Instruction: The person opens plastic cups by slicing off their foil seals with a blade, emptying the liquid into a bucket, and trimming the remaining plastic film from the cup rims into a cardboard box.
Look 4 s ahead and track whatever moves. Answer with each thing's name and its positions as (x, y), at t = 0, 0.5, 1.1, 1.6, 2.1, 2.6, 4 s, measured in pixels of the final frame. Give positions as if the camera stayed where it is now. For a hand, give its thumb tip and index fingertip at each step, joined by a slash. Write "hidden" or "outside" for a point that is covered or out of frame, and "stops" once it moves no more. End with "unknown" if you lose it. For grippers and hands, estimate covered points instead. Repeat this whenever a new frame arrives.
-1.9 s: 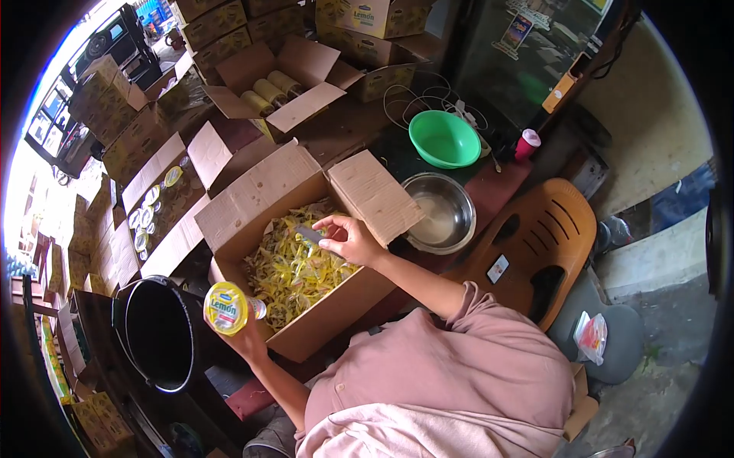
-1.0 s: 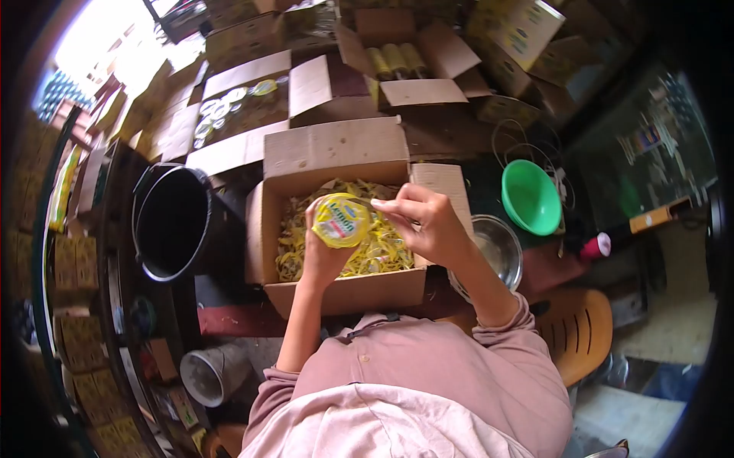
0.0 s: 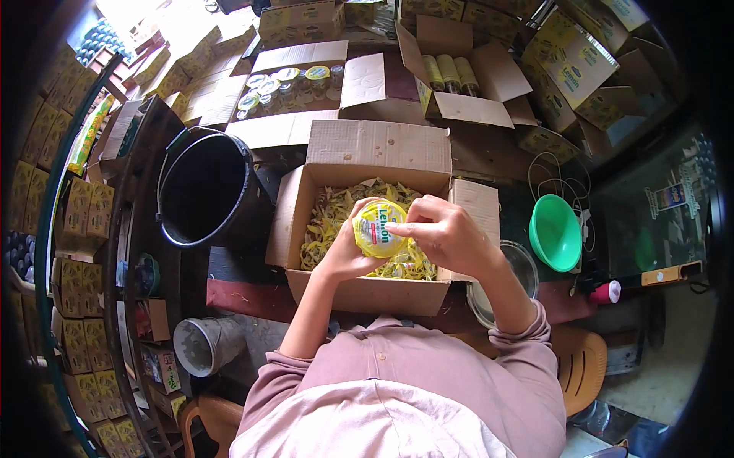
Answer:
clear plastic lemon drink cup: (380, 229) (385, 229) (364, 223) (288, 208) (172, 196) (176, 200) (187, 194)
small metal blade: (382, 227) (386, 225) (408, 208) (338, 192) (158, 185) (161, 194) (199, 194)
left hand: (392, 254)/(389, 213) (400, 254)/(395, 212) (381, 242)/(373, 207) (308, 223)/(295, 198) (185, 202)/(162, 185) (186, 207)/(168, 188) (196, 202)/(182, 179)
right hand: (418, 240)/(394, 229) (423, 231)/(392, 229) (445, 214)/(425, 210) (363, 208)/(345, 189) (173, 191)/(163, 183) (172, 199)/(162, 192) (210, 203)/(202, 192)

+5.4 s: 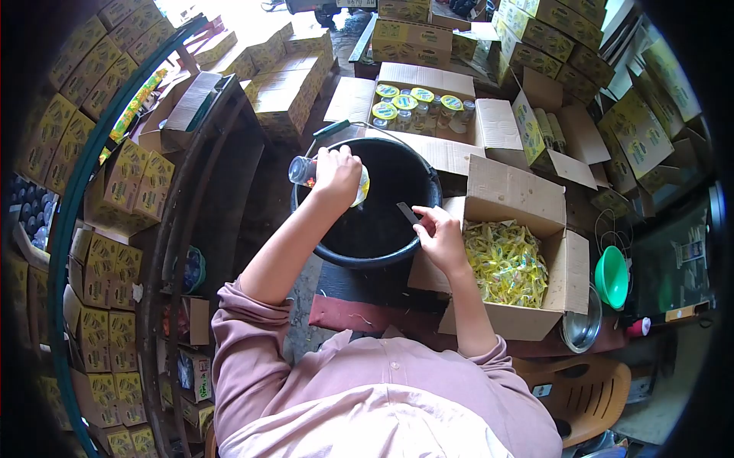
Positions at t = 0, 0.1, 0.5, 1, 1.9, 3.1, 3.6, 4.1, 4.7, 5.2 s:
clear plastic lemon drink cup: (326, 177) (327, 178) (327, 175) (334, 226) (341, 234) (376, 205) (374, 199) (377, 202) (376, 208) (375, 215)
small metal blade: (408, 213) (408, 213) (408, 214) (409, 214) (429, 195) (396, 202) (393, 199) (392, 195) (393, 187) (438, 203)
left hand: (342, 193)/(348, 169) (343, 192)/(350, 170) (342, 192)/(349, 174) (351, 239)/(342, 222) (354, 250)/(346, 231) (385, 220)/(371, 185) (382, 214)/(362, 180) (388, 220)/(373, 188) (387, 229)/(391, 200) (379, 224)/(386, 188)
right hand: (418, 227)/(415, 210) (418, 227)/(415, 210) (418, 228)/(416, 211) (418, 227)/(416, 210) (432, 212)/(435, 198) (422, 209)/(412, 202) (418, 209)/(407, 197) (413, 198)/(402, 169) (407, 186)/(399, 156) (404, 194)/(400, 180)

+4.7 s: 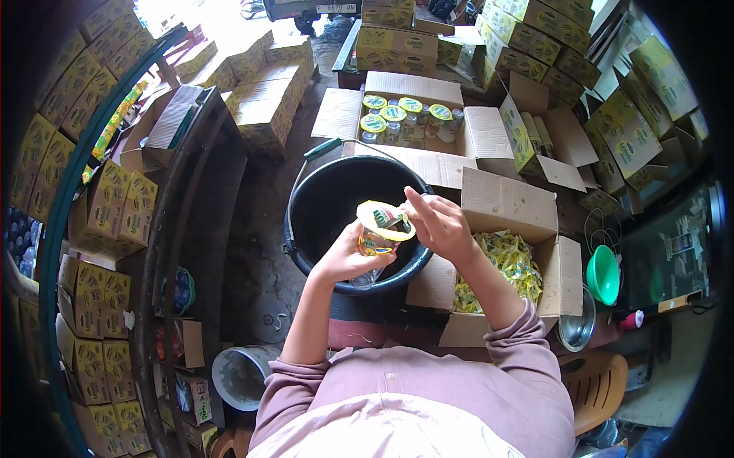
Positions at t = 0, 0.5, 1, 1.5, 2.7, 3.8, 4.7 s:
clear plastic lemon drink cup: (378, 237) (378, 244) (400, 240) (489, 298) (545, 273) (549, 298) (540, 283)
small metal blade: (397, 218) (445, 232) (491, 248) (531, 262) (579, 256) (556, 276) (574, 267)
left hand: (392, 259)/(392, 227) (382, 254)/(387, 214) (416, 266)/(406, 226) (491, 328)/(504, 302) (546, 297)/(551, 266) (547, 311)/(559, 294) (533, 302)/(547, 272)
right hand: (410, 214)/(405, 187) (407, 221)/(403, 208) (433, 233)/(423, 206) (518, 279)/(527, 261) (566, 266)/(580, 251) (561, 279)/(567, 271) (569, 280)/(575, 250)

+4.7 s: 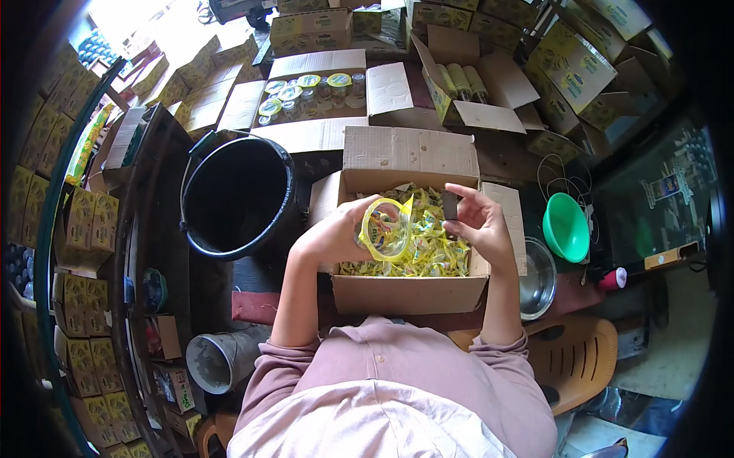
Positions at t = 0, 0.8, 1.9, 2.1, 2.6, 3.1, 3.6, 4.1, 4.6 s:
clear plastic lemon drink cup: (384, 230) (365, 216) (373, 204) (372, 213) (380, 223) (382, 233) (392, 241) (389, 230) (396, 230)
small metal blade: (450, 207) (451, 223) (413, 207) (409, 205) (410, 195) (417, 209) (427, 224) (426, 212) (429, 209)
left hand: (379, 255)/(392, 217) (382, 247)/(373, 196) (391, 231)/(358, 184) (395, 239)/(359, 194) (403, 253)/(371, 203) (399, 267)/(379, 212) (406, 273)/(388, 219) (398, 261)/(390, 210) (417, 261)/(398, 204)
right hand: (444, 225)/(447, 186) (456, 236)/(458, 198) (406, 217)/(416, 207) (404, 219)/(412, 208) (411, 212)/(413, 197) (418, 223)/(419, 210) (429, 237)/(431, 227) (426, 228)/(428, 216) (428, 222)/(432, 212)

